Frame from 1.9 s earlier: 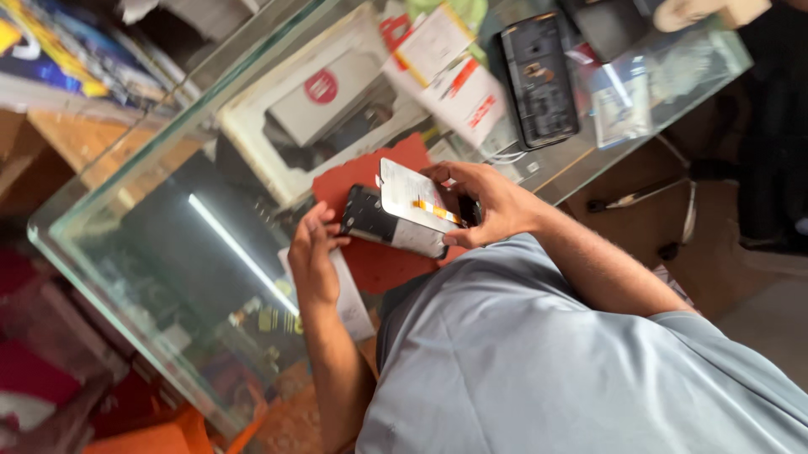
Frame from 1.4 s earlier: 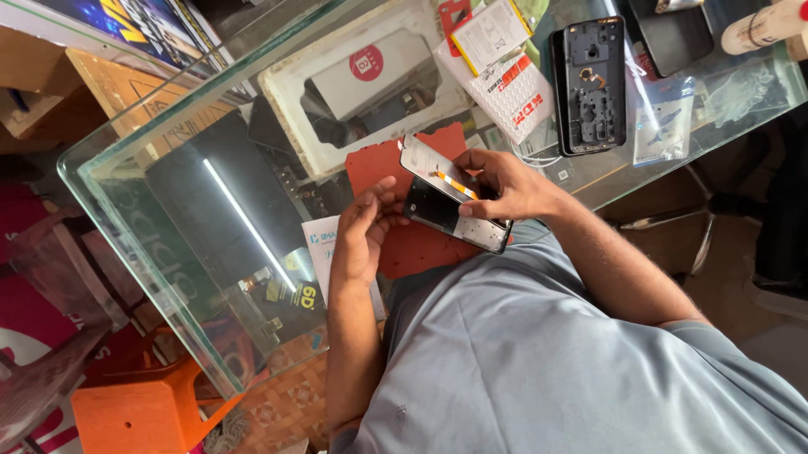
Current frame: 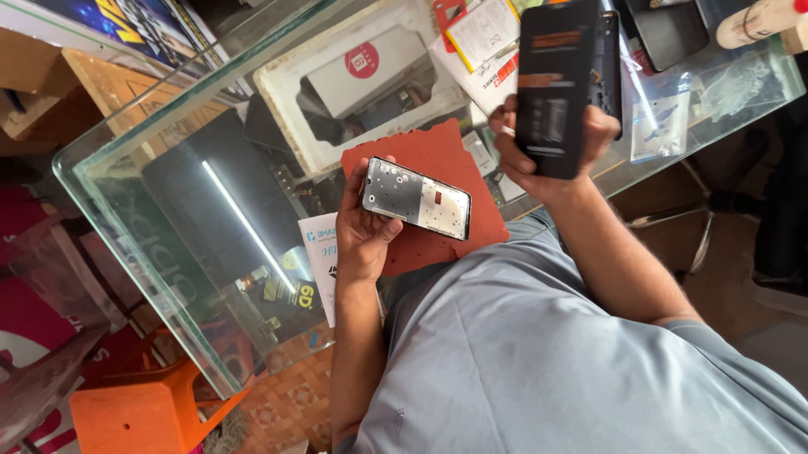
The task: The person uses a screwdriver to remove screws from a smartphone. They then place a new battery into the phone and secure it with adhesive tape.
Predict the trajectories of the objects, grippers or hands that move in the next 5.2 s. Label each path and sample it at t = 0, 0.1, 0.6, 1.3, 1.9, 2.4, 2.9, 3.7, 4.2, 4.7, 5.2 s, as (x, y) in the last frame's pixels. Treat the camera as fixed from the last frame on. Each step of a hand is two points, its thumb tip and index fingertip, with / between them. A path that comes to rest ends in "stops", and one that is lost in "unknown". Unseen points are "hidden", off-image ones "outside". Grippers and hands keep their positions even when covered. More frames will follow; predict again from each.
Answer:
replacement phone display panel with black KDM film: (555, 86) (516, 84) (456, 106) (560, 146) (553, 237) (537, 238) (481, 145) (473, 158) (466, 205) (463, 217) (447, 218)
smartphone mid-frame chassis: (417, 199) (411, 200) (404, 206) (399, 251) (411, 266) (410, 264) (377, 236) (389, 226) (397, 225) (391, 224) (398, 222)
left hand: (404, 223)/(366, 161) (398, 224)/(360, 163) (391, 235)/(348, 172) (366, 309)/(325, 212) (374, 314)/(348, 199) (373, 310)/(347, 197) (364, 275)/(307, 198) (385, 261)/(319, 191) (389, 270)/(316, 192) (396, 264)/(317, 190) (417, 267)/(338, 191)
right hand: (603, 112)/(514, 107) (555, 104)/(483, 108) (462, 140)/(452, 131) (554, 178)/(545, 134) (534, 250)/(514, 214) (527, 252)/(499, 216) (521, 128)/(452, 125) (508, 222)/(462, 124) (506, 261)/(443, 170) (506, 267)/(439, 175) (485, 270)/(421, 178)

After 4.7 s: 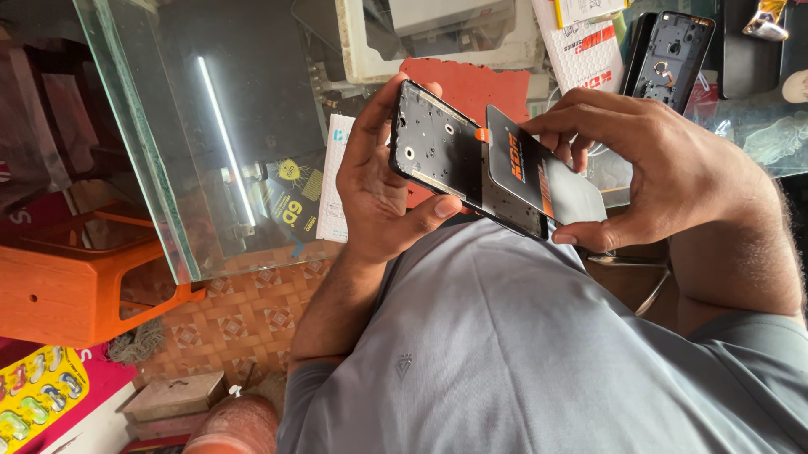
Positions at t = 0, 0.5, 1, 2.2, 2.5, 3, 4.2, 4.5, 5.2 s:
replacement phone display panel with black KDM film: (540, 174) (528, 168) (510, 169) (492, 183) (491, 183) (493, 184) (490, 184) (475, 173) (445, 163)
smartphone mid-frame chassis: (457, 158) (462, 160) (459, 168) (444, 180) (443, 180) (443, 181) (440, 182) hidden hidden
left hand: (458, 198)/(398, 89) (475, 210)/(422, 99) (488, 226)/(444, 109) (482, 238)/(442, 119) (481, 237)/(443, 119) (483, 240)/(446, 118) (481, 238)/(443, 122) (460, 214)/(430, 110) (392, 152)/(421, 104)
right hand: (565, 240)/(532, 121) (546, 235)/(517, 115) (528, 240)/(503, 120) (504, 253)/(478, 159) (502, 254)/(479, 159) (505, 255)/(481, 160) (504, 252)/(473, 162) (490, 252)/(462, 151) (491, 217)/(509, 205)

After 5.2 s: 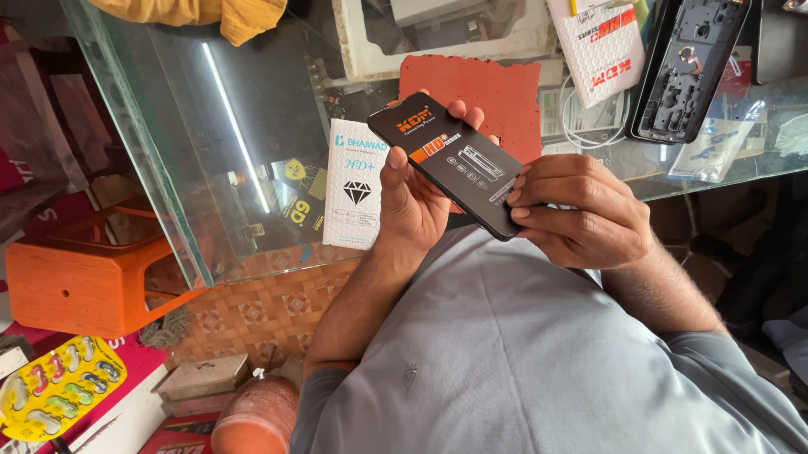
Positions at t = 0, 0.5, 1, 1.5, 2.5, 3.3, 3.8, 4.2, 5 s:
replacement phone display panel with black KDM film: (452, 164) (459, 168) (459, 169) (465, 166) (481, 165) (453, 179) (477, 182) (468, 177) (490, 117)
smartphone mid-frame chassis: hidden hidden hidden hidden (481, 167) (454, 155) (481, 160) (470, 155) (489, 120)
left hand: (397, 153)/(427, 98) (390, 149)/(434, 102) (391, 149)/(435, 104) (407, 150)/(438, 107) (429, 164)/(399, 116) (415, 184)/(387, 136) (440, 188)/(426, 136) (418, 184)/(397, 126) (437, 129)/(423, 102)
right hand: (501, 221)/(520, 210) (509, 235)/(539, 181) (522, 199)/(539, 195) (532, 198)/(535, 209) (569, 196)/(566, 187) (527, 174)/(535, 156) (527, 217)/(530, 150) (535, 189)/(548, 142) (570, 137)/(558, 71)

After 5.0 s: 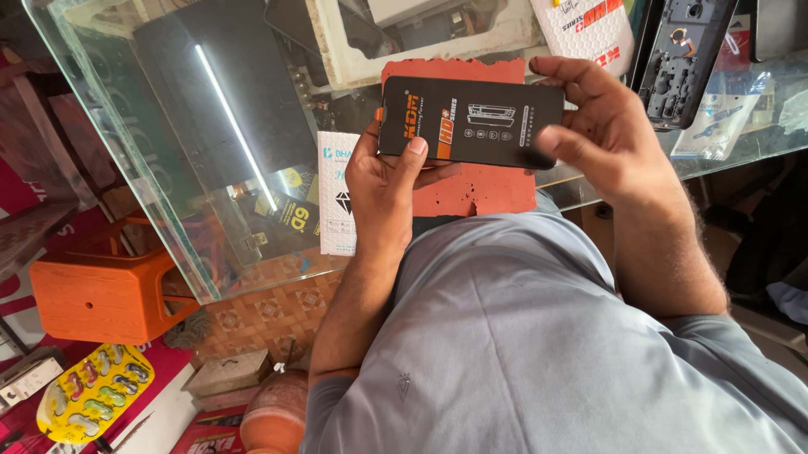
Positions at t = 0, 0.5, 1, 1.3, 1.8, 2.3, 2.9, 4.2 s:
smartphone mid-frame chassis: (471, 125) (463, 127) (466, 132) (466, 131) (453, 130) stops
left hand: (419, 138)/(406, 111) (415, 142)/(408, 126) (432, 168)/(424, 133) (427, 168)/(422, 137) (425, 164)/(416, 143) (436, 145)/(427, 148) (415, 148)/(418, 121) (423, 139)/(421, 123)
right hand: (550, 138)/(537, 71) (532, 129)/(524, 107) (513, 149)/(502, 137) (501, 166)/(509, 133) (456, 158)/(455, 141) (452, 158)/(451, 144) (448, 154)/(446, 140) (456, 159)/(444, 149)

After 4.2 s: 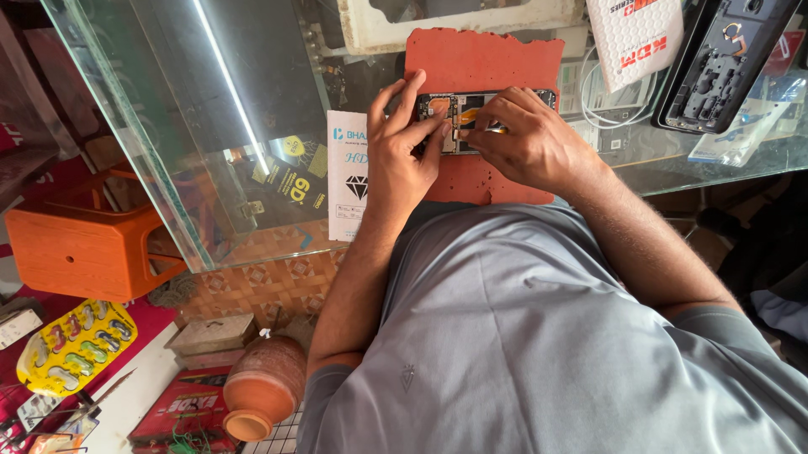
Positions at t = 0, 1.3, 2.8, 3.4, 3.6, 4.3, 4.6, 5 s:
smartphone mid-frame chassis: (475, 119) (476, 121) (496, 117) (495, 116) (494, 116) stops
left hand: (444, 126)/(444, 109) (448, 134)/(445, 109) (457, 150)/(471, 120) (458, 152)/(468, 125) (458, 154)/(466, 128) (456, 151)/(469, 125) (461, 152)/(466, 123) (464, 150)/(457, 134)
right hand: (478, 151)/(468, 140) (471, 146)/(472, 142) (526, 156)/(516, 123) (517, 151)/(508, 125) (503, 159)/(494, 127) (477, 156)/(464, 130) (472, 161)/(463, 140) (561, 104)/(549, 90)

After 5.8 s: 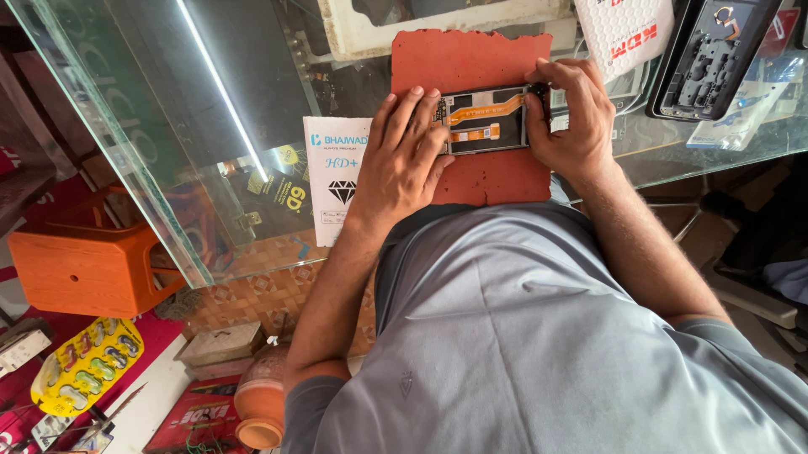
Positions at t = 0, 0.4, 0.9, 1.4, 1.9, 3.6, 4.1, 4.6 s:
left hand: (453, 154)/(441, 134) (455, 155)/(439, 108) (446, 149)/(479, 102) (499, 154)/(520, 91) (505, 155)/(519, 90) (460, 155)/(436, 118) (461, 156)/(435, 117) (467, 158)/(442, 107)
right hand: (535, 91)/(541, 61) (535, 92)/(542, 59) (537, 99)/(545, 62) (549, 97)/(557, 70) (546, 106)/(537, 83) outside unknown

